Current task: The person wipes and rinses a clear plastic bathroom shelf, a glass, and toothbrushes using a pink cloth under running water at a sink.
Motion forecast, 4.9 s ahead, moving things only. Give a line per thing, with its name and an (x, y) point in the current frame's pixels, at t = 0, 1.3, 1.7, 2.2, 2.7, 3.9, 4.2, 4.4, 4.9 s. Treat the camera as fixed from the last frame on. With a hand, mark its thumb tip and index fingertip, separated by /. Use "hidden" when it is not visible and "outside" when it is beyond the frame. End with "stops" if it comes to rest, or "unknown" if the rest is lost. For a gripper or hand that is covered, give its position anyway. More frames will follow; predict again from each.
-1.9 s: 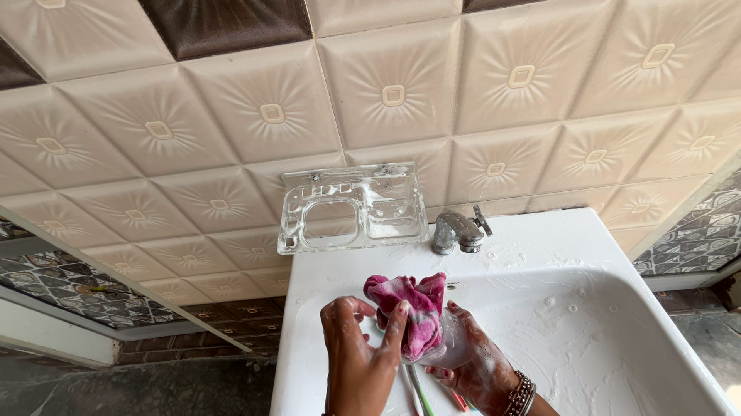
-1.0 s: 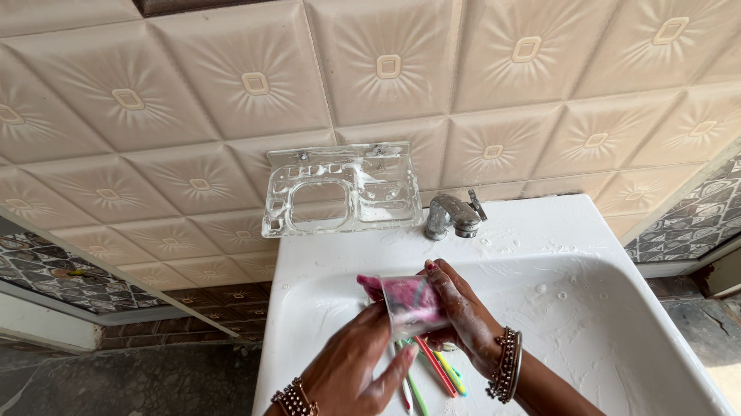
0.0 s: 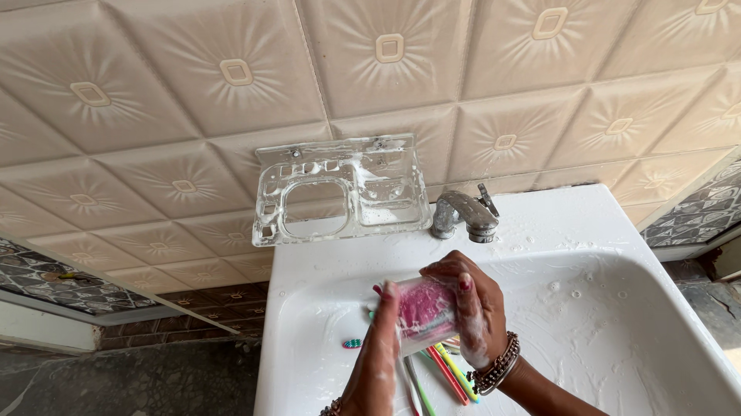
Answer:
pink cloth: (423, 306) (393, 292) (384, 303) (330, 278) (307, 232) (362, 197) (396, 168) (387, 200) (259, 190)
clear glass cup: (424, 312) (417, 352) (409, 352) (427, 335) (463, 287) (379, 276) hidden hidden hidden
left hand: (382, 305)/(387, 282) (398, 282)/(405, 282) (388, 305)/(389, 293) (321, 270)/(292, 250) (332, 264)/(308, 227) (351, 248)/(368, 191) (383, 197)/(400, 164) (363, 226)/(390, 206) (267, 208)/(251, 173)
right hand: (465, 273)/(425, 278) (403, 385)/(399, 308) (389, 384)/(393, 326) (444, 283)/(420, 292) (484, 263)/(459, 266) (406, 256)/(401, 260) (415, 255)/(409, 263) (436, 223)/(416, 230) (411, 225)/(418, 195)

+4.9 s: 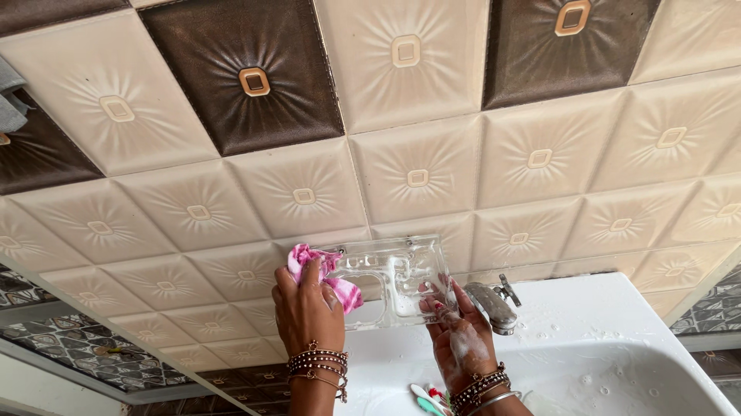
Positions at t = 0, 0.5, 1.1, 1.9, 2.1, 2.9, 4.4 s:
pink cloth: (323, 275) (338, 322) (401, 354) (448, 284) (445, 332) (379, 313) (347, 330)
left hand: (328, 290)/(317, 262) (335, 311)/(341, 327) (412, 367)/(392, 333) (451, 312)/(441, 290) (447, 331)/(446, 310) (377, 311)/(368, 296) (360, 381)/(349, 319)
right hand: (440, 306)/(446, 280) (443, 297)/(427, 293) (481, 383)/(469, 374) (514, 299)/(517, 270) (519, 287)/(514, 267) (511, 294)/(486, 276) (394, 372)/(379, 336)

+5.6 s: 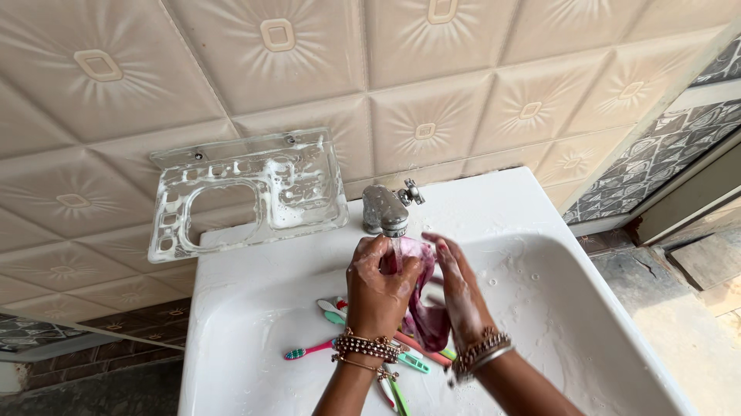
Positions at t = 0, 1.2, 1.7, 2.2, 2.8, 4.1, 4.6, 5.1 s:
pink cloth: (419, 289) (384, 286) (409, 295) (387, 295) (386, 276) (406, 279) (390, 309) (399, 301)
clear glass cup: (452, 318) (452, 318) (452, 318) (426, 304) (421, 325) (433, 320) (400, 293) (406, 285)
left hand: (418, 258)/(400, 249) (388, 270)/(403, 263) (400, 266)/(414, 280) (414, 304)/(404, 280) (415, 272)/(407, 266) (415, 292)/(396, 253) (370, 265)/(381, 298) (384, 276)/(384, 289)
right hand: (446, 247)/(427, 240) (385, 287)/(400, 250) (404, 289)/(408, 277) (428, 318)/(431, 314) (429, 284)/(417, 285) (449, 301)/(416, 321) (388, 282)/(401, 268) (416, 262)/(420, 260)

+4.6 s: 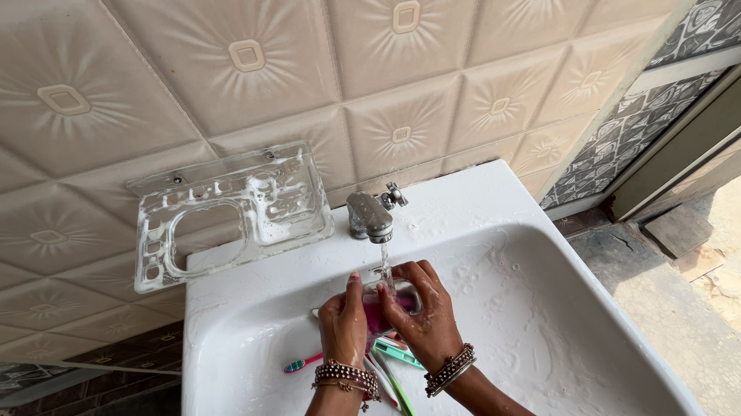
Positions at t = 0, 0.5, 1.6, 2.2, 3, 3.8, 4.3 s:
pink cloth: (380, 314) (386, 306) (404, 391) stops
clear glass cup: (389, 297) (395, 289) (378, 291) (346, 281) (377, 282) (389, 281) (435, 224)
bunch of colorful toothbrushes: (388, 356) (388, 356) (401, 348) (349, 357) (354, 342) (361, 341) (390, 287)
left hand: (358, 273)/(372, 304) (372, 282)/(374, 295) (409, 381)/(420, 340) (375, 375)/(359, 346) (368, 366)/(361, 328) (391, 361)/(385, 342) (417, 294)/(411, 288)
right hand: (376, 288)/(388, 273) (403, 266)/(406, 263) (372, 323)/(343, 285) (349, 317)/(320, 280) (375, 316)/(343, 278) (406, 269)/(377, 269) (420, 222)/(421, 175)

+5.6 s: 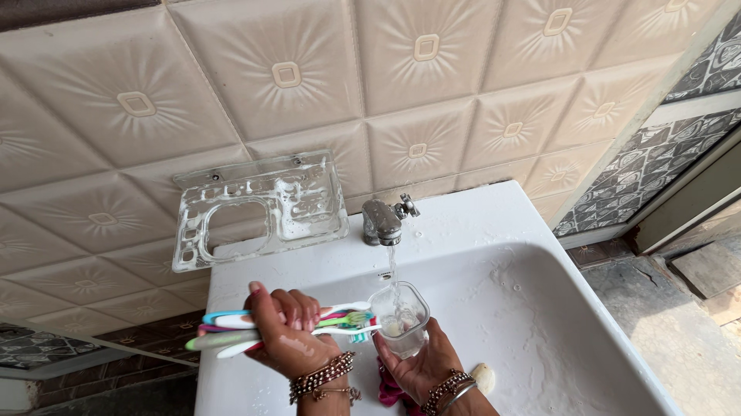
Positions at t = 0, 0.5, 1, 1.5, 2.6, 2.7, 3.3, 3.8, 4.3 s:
clear glass cup: (401, 319) (392, 296) (484, 278) (473, 305) (434, 344) (433, 346) (397, 315) (485, 290) (445, 327)
bunch of colorful toothbrushes: (287, 326) (344, 339) (418, 288) (359, 281) (348, 325) (348, 327) (279, 342) (386, 301) (391, 318)
left hand: (256, 283)/(280, 324) (310, 308)/(325, 318) (432, 276)/(421, 287) (348, 245)/(353, 272) (304, 297)/(317, 319) (308, 297)/(318, 320) (224, 328)/(249, 345) (372, 261)/(377, 278) (378, 250)/(377, 275)
right hand: (426, 318)/(395, 331) (386, 280)/(384, 243) (496, 256)/(496, 241) (494, 291)/(500, 287) (398, 312)/(399, 320) (403, 316)/(394, 311) (416, 307)/(391, 311) (457, 286)/(462, 255) (476, 310)/(441, 308)

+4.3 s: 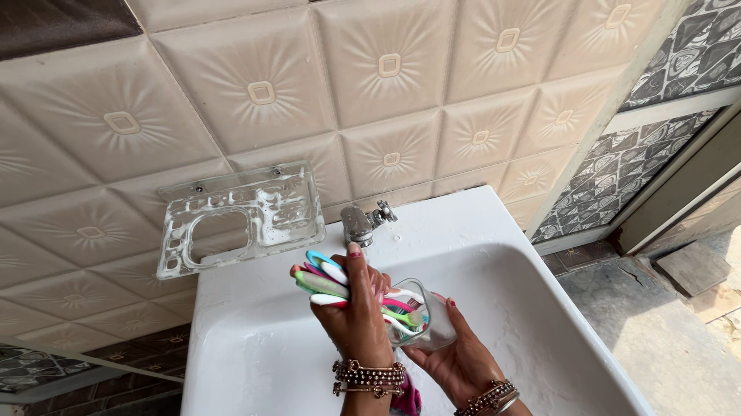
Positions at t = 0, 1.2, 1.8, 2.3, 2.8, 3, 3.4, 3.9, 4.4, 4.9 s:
pink cloth: (406, 396) (398, 362) (362, 295) (383, 288) (385, 289) (321, 253) (258, 169) (260, 169) (123, 192) (208, 218)
clear glass cup: (421, 315) (451, 193) (449, 201) stops
bunch of colorful toothbrushes: (357, 296) (475, 166) (480, 181) stops
left hand: (354, 243)/(354, 266) (384, 371)/(369, 332) (356, 293)/(361, 287) (404, 288)/(402, 279) (410, 294)/(394, 313) (358, 273)/(343, 277) (285, 220)/(306, 193) (286, 220)/(314, 196) (180, 239)/(207, 205) (229, 235)/(238, 220)
right hand: (453, 300)/(422, 301) (437, 213)/(460, 174) (372, 290)/(371, 289) (388, 209)/(386, 201) (389, 194)/(394, 212) (411, 244)/(399, 246) (337, 218)/(309, 206) (330, 212)/(306, 199) (332, 216)/(306, 200) (338, 213)/(334, 203)

